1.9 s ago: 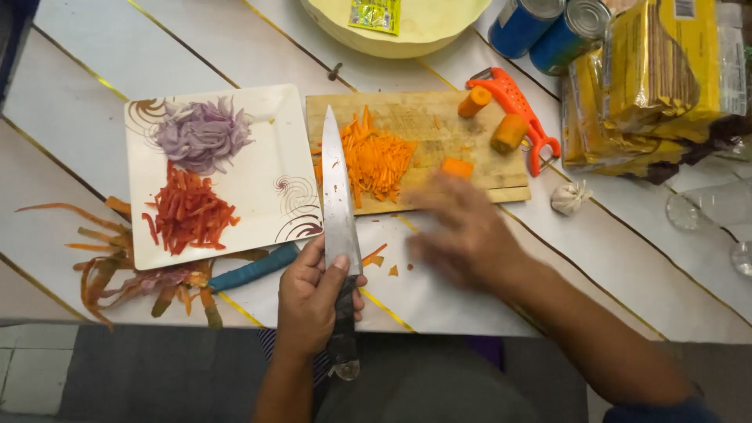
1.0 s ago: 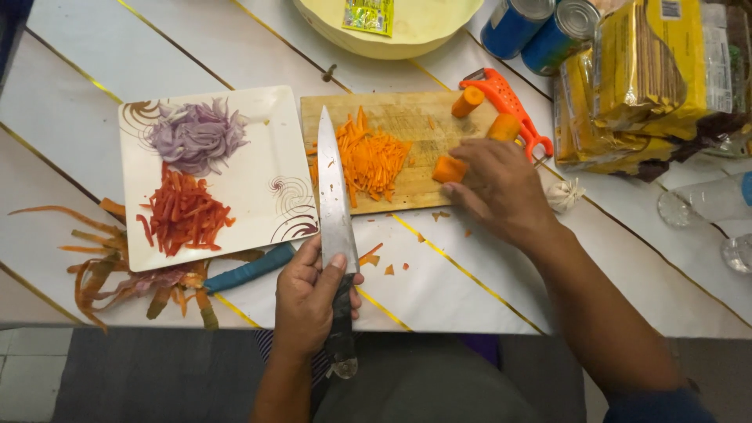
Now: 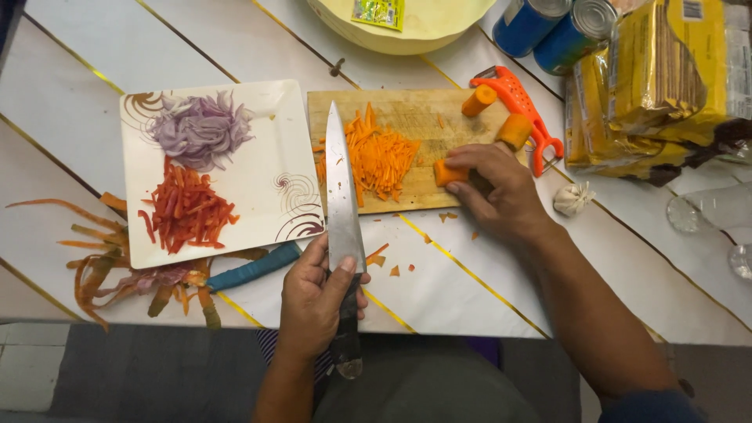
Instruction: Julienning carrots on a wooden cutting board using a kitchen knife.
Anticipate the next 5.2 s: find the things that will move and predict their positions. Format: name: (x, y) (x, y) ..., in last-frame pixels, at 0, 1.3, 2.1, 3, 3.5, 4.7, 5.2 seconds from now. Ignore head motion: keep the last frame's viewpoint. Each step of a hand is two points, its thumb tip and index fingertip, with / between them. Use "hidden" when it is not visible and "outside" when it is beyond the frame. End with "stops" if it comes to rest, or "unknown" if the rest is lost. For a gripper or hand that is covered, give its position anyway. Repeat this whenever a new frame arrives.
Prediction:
large kitchen knife with black handle: (343, 222) (331, 223) (338, 224) (416, 211) (424, 203) (438, 199) (438, 199)
left hand: (351, 258)/(352, 231) (335, 264)/(338, 238) (345, 265)/(345, 238) (410, 266)/(403, 223) (411, 262)/(408, 211) (421, 261)/(424, 214) (418, 277)/(421, 216)
right hand: (446, 184)/(447, 163) (421, 231)/(417, 212) (458, 184)/(448, 179) (456, 193)/(453, 169) (455, 195)/(455, 172) (448, 192)/(447, 171) (448, 189)/(448, 171)

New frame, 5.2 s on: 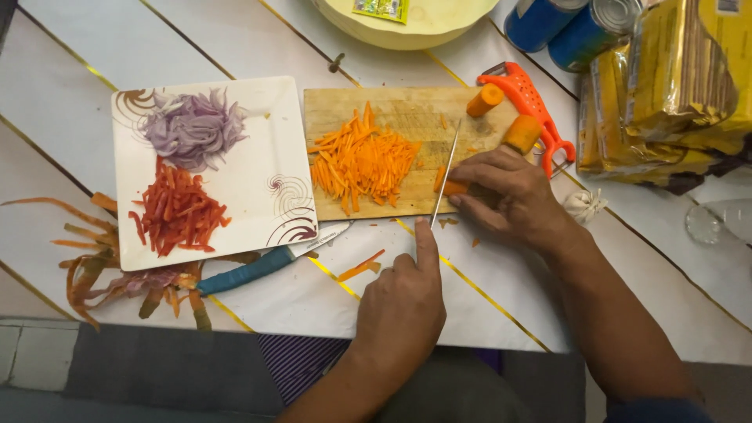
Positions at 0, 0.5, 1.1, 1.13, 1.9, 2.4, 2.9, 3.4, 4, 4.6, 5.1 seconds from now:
large kitchen knife with black handle: (438, 204) (439, 202) (436, 198) (437, 198) (437, 202) (434, 196) (425, 195) (437, 200) (433, 200) (438, 198) (440, 194)
left hand: (416, 285)/(420, 222) (414, 279)/(424, 212) (414, 277)/(423, 214) (414, 277)/(423, 214) (406, 286)/(423, 218) (405, 275)/(416, 208) (401, 273)/(411, 209) (410, 279)/(423, 211) (403, 277)/(415, 214) (411, 276)/(424, 208) (411, 276)/(425, 206)

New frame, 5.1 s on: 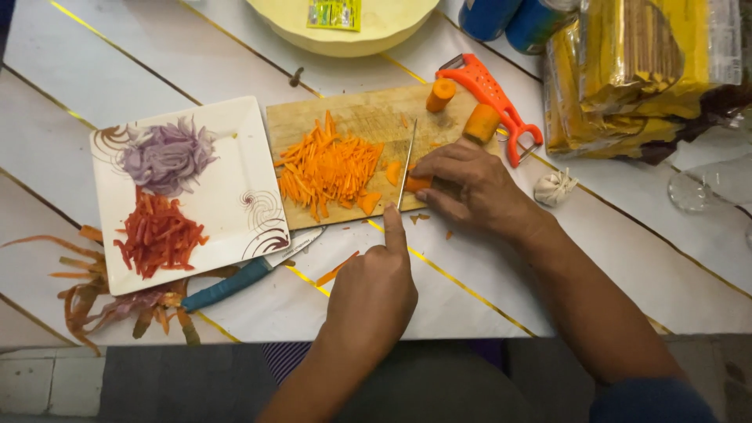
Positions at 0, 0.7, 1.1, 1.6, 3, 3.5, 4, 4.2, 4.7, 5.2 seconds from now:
left hand: (381, 277)/(388, 208) (380, 275)/(380, 219) (388, 274)/(386, 212) (385, 284)/(390, 216) (391, 271)/(390, 210) (385, 280)/(392, 213) (391, 260)/(390, 206) (381, 273)/(382, 220) (387, 273)/(388, 210) (387, 282)/(392, 213)

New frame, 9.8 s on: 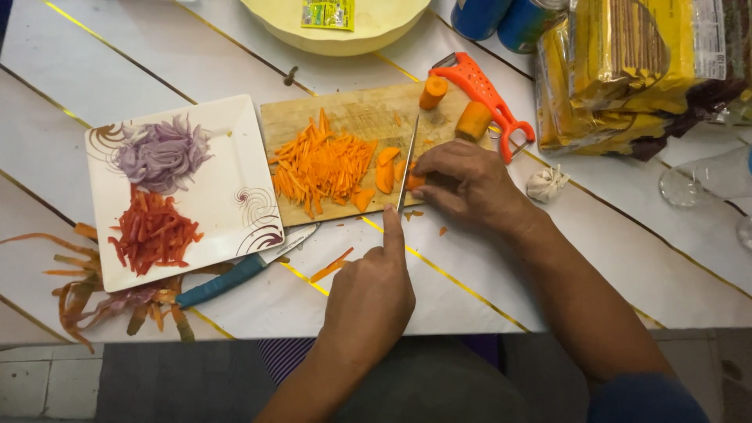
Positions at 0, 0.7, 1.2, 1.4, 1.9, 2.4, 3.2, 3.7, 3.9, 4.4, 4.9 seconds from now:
left hand: (382, 274)/(387, 210) (389, 262)/(389, 208) (377, 260)/(377, 206) (383, 258)/(381, 203) (386, 276)/(392, 210) (389, 270)/(393, 203) (380, 254)/(375, 206) (388, 269)/(391, 206) (384, 275)/(393, 207) (392, 268)/(390, 208) (384, 263)/(382, 213)

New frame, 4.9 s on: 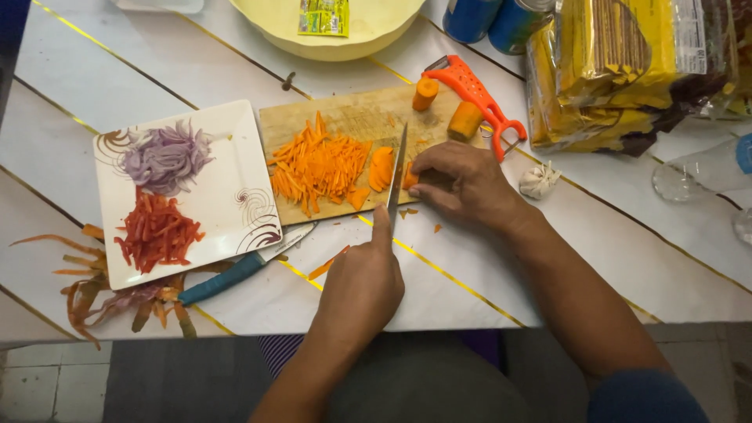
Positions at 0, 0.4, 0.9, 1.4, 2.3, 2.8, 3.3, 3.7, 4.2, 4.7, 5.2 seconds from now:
left hand: (379, 258)/(377, 210) (383, 260)/(382, 208) (381, 274)/(386, 209) (386, 264)/(383, 209) (384, 265)/(386, 208) (382, 273)/(389, 206) (390, 254)/(388, 200) (386, 270)/(383, 215) (381, 244)/(375, 198) (387, 257)/(387, 203) (388, 265)/(387, 211)

